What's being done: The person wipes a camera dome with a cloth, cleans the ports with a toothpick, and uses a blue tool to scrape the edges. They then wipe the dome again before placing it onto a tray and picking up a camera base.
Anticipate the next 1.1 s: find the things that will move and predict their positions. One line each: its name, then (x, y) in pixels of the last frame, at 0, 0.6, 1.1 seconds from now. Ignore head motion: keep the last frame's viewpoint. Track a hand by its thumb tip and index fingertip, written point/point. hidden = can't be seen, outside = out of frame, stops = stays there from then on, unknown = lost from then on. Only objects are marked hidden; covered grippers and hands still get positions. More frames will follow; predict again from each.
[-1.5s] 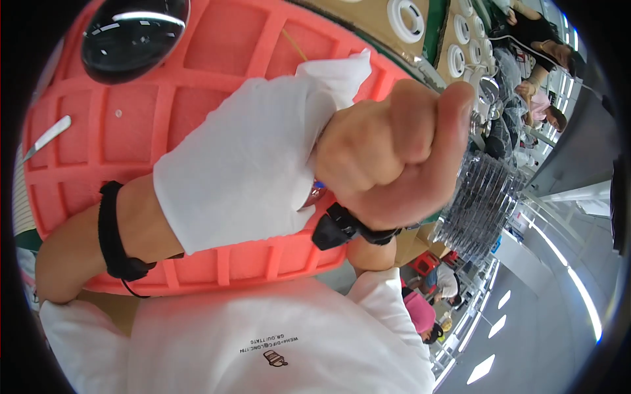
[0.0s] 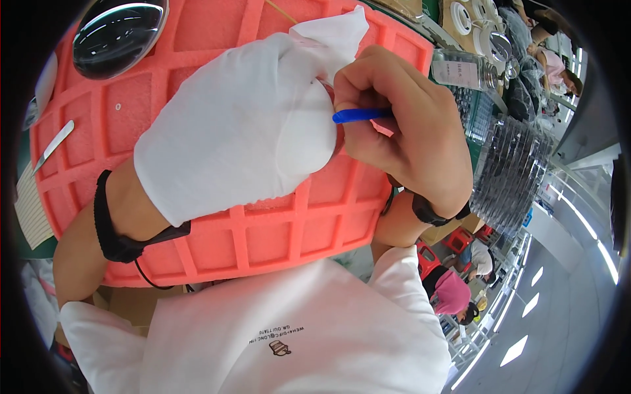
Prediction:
blue scraping tool: (359, 115) (375, 131) hidden
left hand: (293, 124)/(316, 97) (298, 126)/(330, 85) (301, 154)/(346, 85)
right hand: (353, 117)/(352, 91) (369, 133)/(367, 116) (551, 165)/(394, 118)

